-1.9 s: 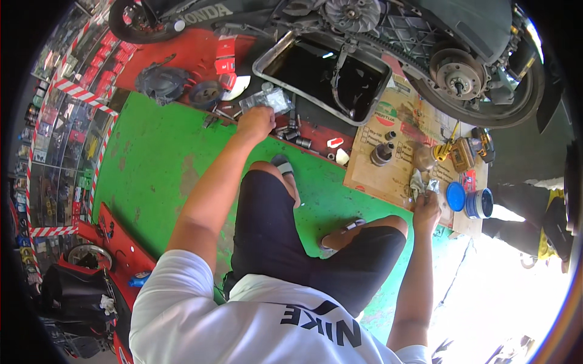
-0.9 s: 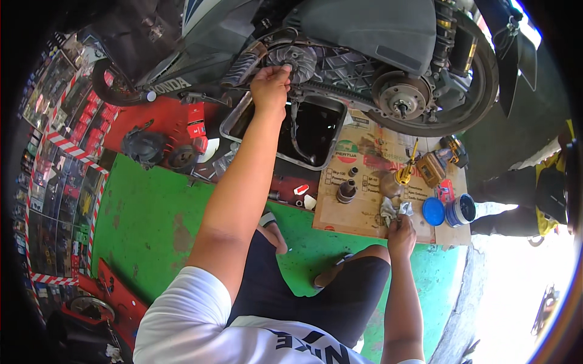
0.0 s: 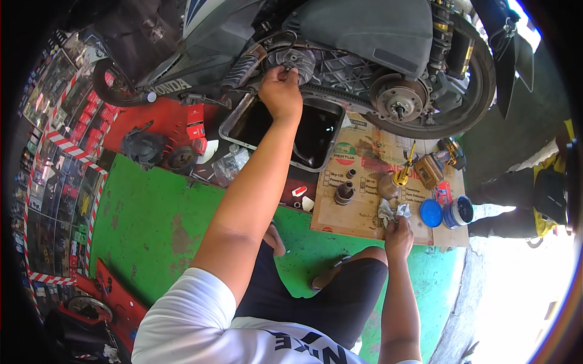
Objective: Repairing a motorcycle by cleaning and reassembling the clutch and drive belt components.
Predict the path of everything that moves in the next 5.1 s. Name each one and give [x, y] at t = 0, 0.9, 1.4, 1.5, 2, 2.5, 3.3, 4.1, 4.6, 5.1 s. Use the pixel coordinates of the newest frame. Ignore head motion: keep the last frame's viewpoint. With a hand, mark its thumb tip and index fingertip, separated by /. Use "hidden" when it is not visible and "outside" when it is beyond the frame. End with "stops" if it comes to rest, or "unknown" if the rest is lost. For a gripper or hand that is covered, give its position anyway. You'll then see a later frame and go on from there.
left hand: [292, 72]/[286, 72] [292, 81]/[282, 77] [227, 161]/[222, 159] [237, 165]/[232, 159] [250, 187]/[241, 191] [252, 191]/[240, 193] [296, 203]/[288, 200] [265, 179]/[257, 183] [247, 198]/[250, 188] [247, 189]/[248, 185]

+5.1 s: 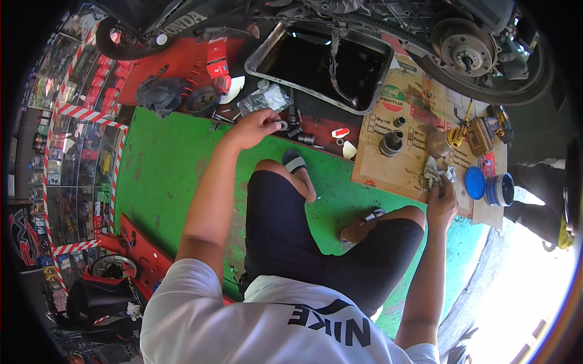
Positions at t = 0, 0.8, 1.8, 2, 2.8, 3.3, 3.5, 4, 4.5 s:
large silver hex nut: [276, 123] [341, 162] [320, 170] [319, 172] [278, 143] [290, 90] [307, 30] outside outside
wide shiny metal washer: [282, 126] [348, 171] [426, 138] [430, 132] [406, 173] stops
left hand: [278, 130]/[280, 126] [336, 173]/[337, 163] [314, 177]/[313, 170] [313, 178]/[313, 170] [271, 149]/[280, 134] [287, 98]/[287, 80] [314, 38]/[306, 26] [332, 4]/outside [333, 4]/outside
right hand: [438, 186]/[444, 178] [370, 176]/[356, 176] [431, 152]/[431, 132] [439, 147]/[438, 127] [410, 176]/[408, 167] stops

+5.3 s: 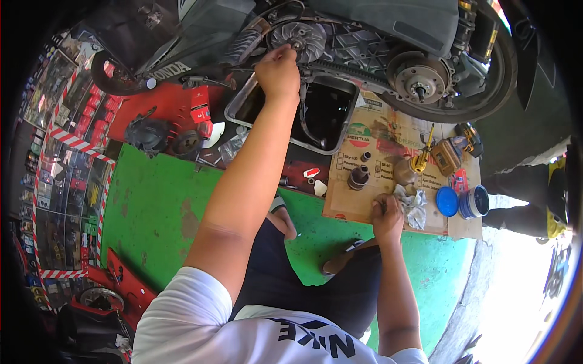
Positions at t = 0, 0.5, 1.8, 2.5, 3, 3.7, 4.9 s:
large silver hex nut: [296, 45] [297, 42] [297, 45] [298, 45] [298, 45] [273, 57] [294, 48]
wide shiny metal washer: [380, 204] hidden [304, 69] [306, 69] [306, 69] [326, 91] [414, 220]
left hand: [289, 51]/[292, 48] [289, 52]/[291, 44] [289, 57]/[293, 47] [288, 55]/[294, 47] [289, 56]/[294, 48] [284, 63]/[280, 48] [301, 55]/[295, 45]
right hand: [377, 205]/[379, 195] [336, 102]/[329, 89] [293, 72]/[302, 52] [292, 71]/[301, 51] [291, 71]/[302, 51] [313, 98]/[325, 72] [409, 219]/[422, 204]

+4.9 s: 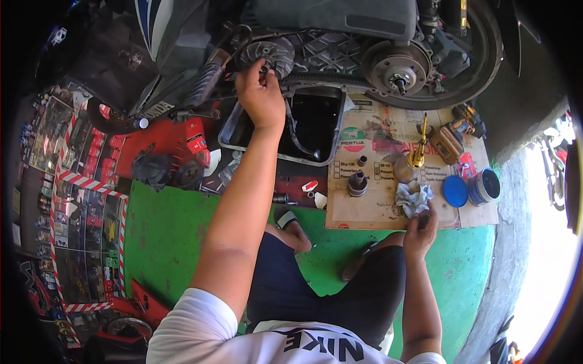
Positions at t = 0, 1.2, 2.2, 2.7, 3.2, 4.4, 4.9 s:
wide shiny metal washer: [423, 218] [423, 217] [421, 217] [421, 216] [422, 218] [418, 208] [396, 210]
left hand: [275, 73]/[267, 64] [270, 73]/[263, 62] [270, 64]/[260, 68] [268, 67]/[258, 73] [270, 66]/[266, 79] [267, 66]/[258, 73] [268, 69]/[260, 71]
right hand: [418, 218]/[429, 200] [417, 217]/[427, 202] [417, 217]/[426, 201] [417, 217]/[426, 202] [418, 218]/[427, 203] [424, 213]/[423, 196] [398, 211]/[396, 203]

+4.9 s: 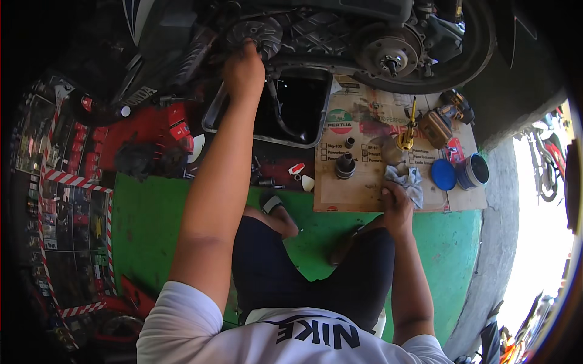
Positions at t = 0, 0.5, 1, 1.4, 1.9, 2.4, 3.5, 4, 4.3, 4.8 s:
round metal clutch bell: [169, 164] [169, 164] [169, 164] [169, 164] [169, 164] [173, 158] [340, 176] [392, 67] [390, 57] [385, 57]
wide shiny metal washer: [384, 193] [382, 194] [374, 193] [371, 191] hidden hidden hidden [375, 192] stops
left hand: [255, 50]/[246, 53] [254, 45]/[255, 59] [253, 43]/[264, 53] [250, 35]/[259, 50] [200, 153]/[175, 150] [186, 160]/[159, 158] [312, 183]/[327, 157] [233, 227]/[239, 209] stops
right hand: [387, 194]/[385, 186] [383, 195]/[384, 186] [373, 200]/[376, 186] [371, 197]/[374, 182] [407, 192]/[404, 177] [414, 194]/[414, 178] [323, 207]/[373, 140] [360, 85]/[427, 69] [360, 73]/[428, 57] [353, 72]/[421, 55]

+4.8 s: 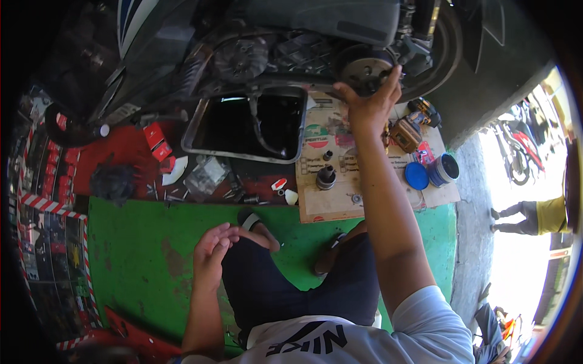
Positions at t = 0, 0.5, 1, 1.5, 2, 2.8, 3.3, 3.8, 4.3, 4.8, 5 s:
wide shiny metal washer: [357, 198] [357, 198] [357, 198] [362, 200] [381, 121] [375, 88] [377, 88] stops
small dark hex nut: [281, 193] [281, 193] hidden hidden hidden hidden hidden hidden [373, 113] [388, 123] [387, 123]
left hand: [225, 242]/[228, 224] [220, 218]/[220, 203] [226, 229]/[225, 214] [239, 235]/[240, 221] [269, 252]/[271, 240] [263, 252]/[265, 241] [264, 253]/[265, 241] [263, 253]/[265, 243] [265, 254]/[267, 243] [254, 248]/[255, 236] [225, 219]/[224, 200]
right hand: [336, 87]/[399, 69] [290, 188]/[286, 179] [283, 191]/[282, 185] [363, 205]/[365, 201] [385, 122]/[378, 124] [384, 91]/[370, 101] [383, 85]/[369, 94] [377, 84]/[363, 91] [381, 92]/[368, 95] [386, 130]/[397, 103] [382, 134]/[396, 105]

